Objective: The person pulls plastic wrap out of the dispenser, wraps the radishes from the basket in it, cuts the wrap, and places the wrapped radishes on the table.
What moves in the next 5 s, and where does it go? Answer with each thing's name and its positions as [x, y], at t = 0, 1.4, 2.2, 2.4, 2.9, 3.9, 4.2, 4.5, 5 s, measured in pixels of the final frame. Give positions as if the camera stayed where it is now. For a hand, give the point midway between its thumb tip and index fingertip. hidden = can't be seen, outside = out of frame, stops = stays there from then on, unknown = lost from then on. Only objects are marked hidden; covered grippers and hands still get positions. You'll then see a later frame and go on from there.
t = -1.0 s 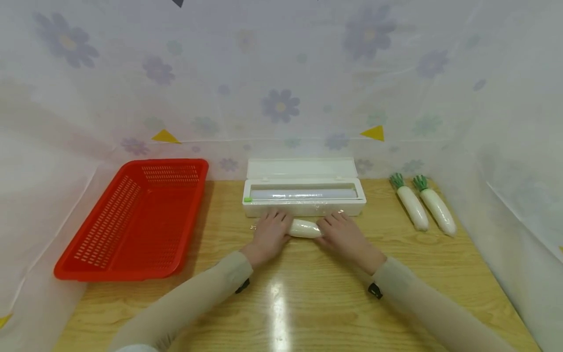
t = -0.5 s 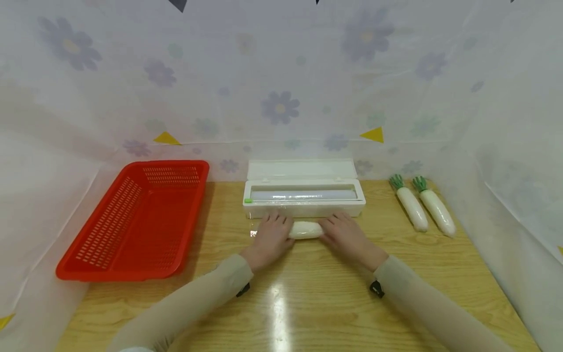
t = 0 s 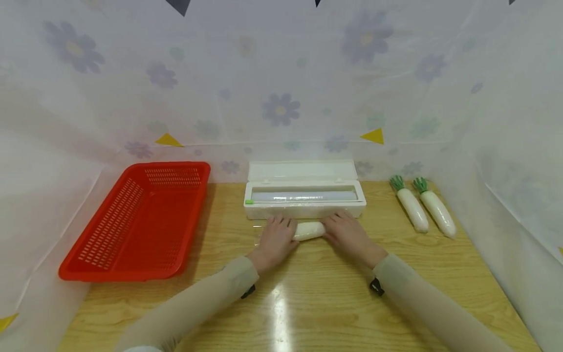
white radish with green top in plastic wrap: [304, 232] [303, 257] [303, 251] [303, 250] [302, 241] [302, 257] [302, 257] [302, 252] [302, 246]
left hand: [299, 235] [298, 262] [299, 251] [299, 250] [298, 241] [298, 255] [297, 258] [297, 252] [295, 245]
right hand: [324, 228] [325, 259] [320, 256] [319, 253] [319, 246] [322, 255] [323, 258] [323, 251] [323, 247]

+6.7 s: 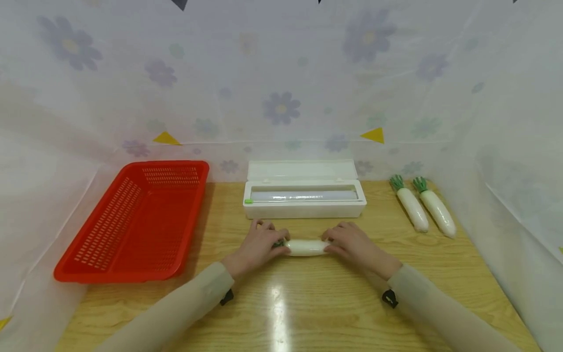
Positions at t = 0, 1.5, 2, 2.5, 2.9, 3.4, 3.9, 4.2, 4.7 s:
right hand: [326, 245] [327, 257] [326, 250] [325, 245] [324, 248] [326, 247] [341, 242] [345, 238] [336, 237]

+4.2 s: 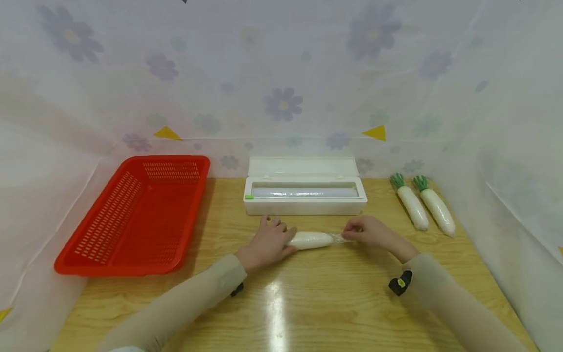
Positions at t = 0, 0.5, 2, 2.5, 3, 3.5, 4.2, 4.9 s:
right hand: [345, 235] [336, 234] [325, 236] [322, 235] [323, 234] [322, 235] [327, 238] [321, 235]

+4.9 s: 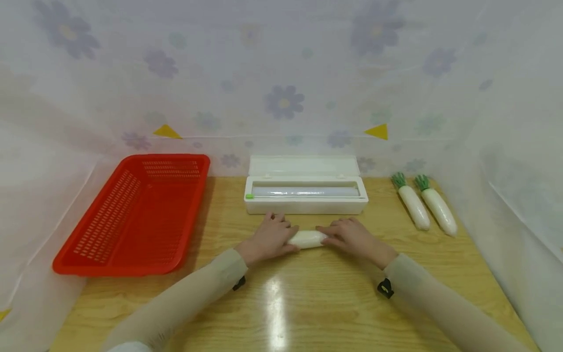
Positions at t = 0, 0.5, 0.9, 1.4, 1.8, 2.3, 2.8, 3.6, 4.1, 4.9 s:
white radish with green top in plastic wrap: [302, 239] [299, 238] [300, 238] [299, 237] [300, 238] [300, 240] [301, 247] [303, 251] [303, 256] [305, 257]
left hand: [301, 239] [279, 240] [266, 234] [265, 234] [266, 237] [268, 237] [281, 230] [297, 252] [296, 258] [294, 248]
right hand: [322, 235] [322, 236] [323, 236] [323, 236] [323, 237] [323, 238] [324, 243] [325, 253] [324, 259] [327, 259]

